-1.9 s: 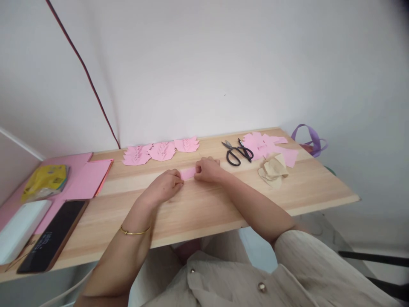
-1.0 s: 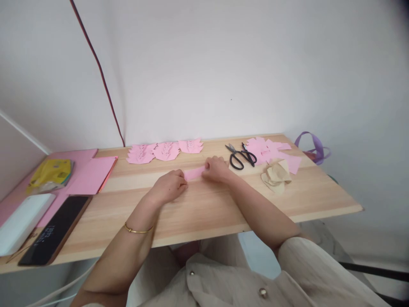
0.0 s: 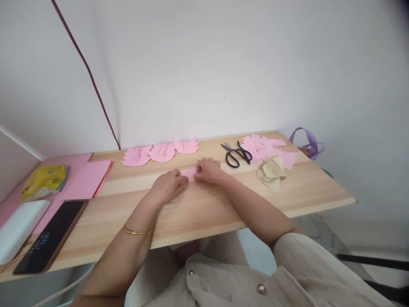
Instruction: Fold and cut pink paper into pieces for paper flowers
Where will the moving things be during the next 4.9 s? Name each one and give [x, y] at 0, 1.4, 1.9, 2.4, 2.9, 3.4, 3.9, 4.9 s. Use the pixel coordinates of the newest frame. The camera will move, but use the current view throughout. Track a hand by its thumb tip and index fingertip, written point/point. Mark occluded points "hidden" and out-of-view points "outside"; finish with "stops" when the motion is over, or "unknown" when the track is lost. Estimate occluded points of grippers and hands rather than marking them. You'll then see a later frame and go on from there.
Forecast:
folded pink paper: [190, 174] [184, 170] [182, 166] [185, 169] [184, 169] [183, 167] [180, 160] [183, 163]
left hand: [187, 185]/[189, 185] [181, 173]/[178, 170] [186, 171]/[186, 170] [187, 172]/[186, 172] [187, 173]/[186, 173] [185, 171]/[184, 172] [178, 164]/[176, 166] [178, 166]/[177, 166]
right hand: [197, 176]/[199, 172] [193, 172]/[193, 172] [187, 170]/[188, 170] [190, 164]/[188, 170] [188, 169]/[191, 171] [189, 166]/[192, 169] [187, 170]/[186, 167] [188, 168]/[188, 163]

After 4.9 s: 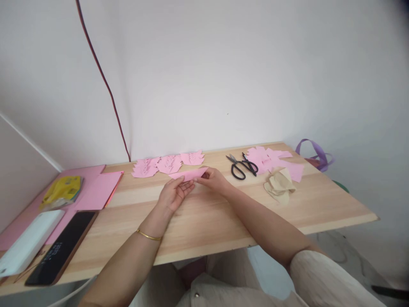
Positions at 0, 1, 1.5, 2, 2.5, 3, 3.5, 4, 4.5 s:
left hand: [185, 178]/[184, 177] [186, 177]/[185, 174] [185, 178]/[182, 175] [190, 179]/[188, 178] [192, 180]/[191, 184] [194, 183]/[193, 186] [196, 182]/[196, 188] [197, 187]/[194, 191] [196, 186]/[193, 190]
right hand: [194, 180]/[195, 174] [194, 183]/[191, 183] [194, 178]/[196, 179] [192, 183]/[194, 187] [195, 182]/[197, 183] [195, 182]/[197, 184] [194, 182]/[197, 185] [195, 183]/[198, 182] [195, 175]/[198, 177]

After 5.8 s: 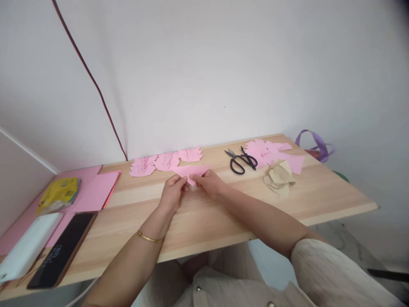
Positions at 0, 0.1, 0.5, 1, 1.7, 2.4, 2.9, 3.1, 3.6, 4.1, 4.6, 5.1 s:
left hand: [188, 177]/[187, 182] [187, 177]/[187, 183] [190, 178]/[189, 179] [186, 174]/[188, 179] [189, 178]/[187, 178] [187, 175]/[183, 178] [187, 176]/[184, 178] [188, 177]/[186, 179] [187, 176]/[187, 180] [188, 177]/[186, 177] [189, 178]/[187, 177] [185, 177]/[181, 175]

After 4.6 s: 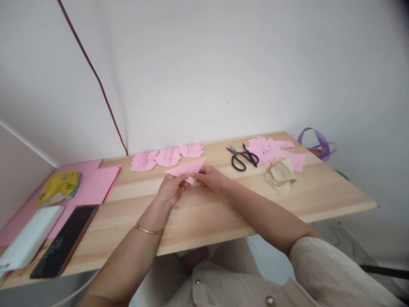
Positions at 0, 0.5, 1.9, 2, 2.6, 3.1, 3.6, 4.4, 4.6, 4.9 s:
folded pink paper: [189, 170] [185, 169] [185, 172] [184, 172] [192, 171] [192, 172] [191, 172] [191, 176] [192, 177] [192, 180]
right hand: [192, 175]/[196, 180] [196, 173]/[193, 169] [191, 174]/[194, 176] [191, 174]/[194, 176] [195, 169]/[198, 172] [194, 172]/[196, 171] [193, 173]/[192, 171] stops

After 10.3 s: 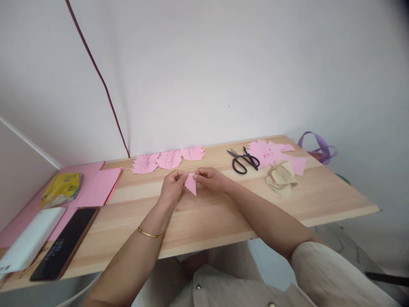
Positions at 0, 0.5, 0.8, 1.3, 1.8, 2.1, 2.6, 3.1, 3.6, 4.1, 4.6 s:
folded pink paper: [191, 183] [196, 183] [193, 179] [191, 181] [184, 172] [192, 173] [194, 171] [193, 171] [196, 172] [195, 172] [194, 176]
left hand: [189, 174]/[187, 178] [194, 178]/[193, 182] [190, 175]/[189, 178] [189, 175]/[187, 179] [181, 170]/[178, 172] [187, 172]/[185, 173] [193, 178]/[190, 179] [191, 176]/[190, 179] stops
right hand: [194, 176]/[198, 182] [195, 176]/[198, 181] [196, 175]/[199, 180] [195, 176]/[200, 181] [196, 171]/[200, 174] [192, 179]/[191, 178] [193, 177]/[191, 180] [195, 175]/[196, 180] [193, 177]/[196, 178] [193, 177]/[192, 176] [195, 173]/[197, 175]

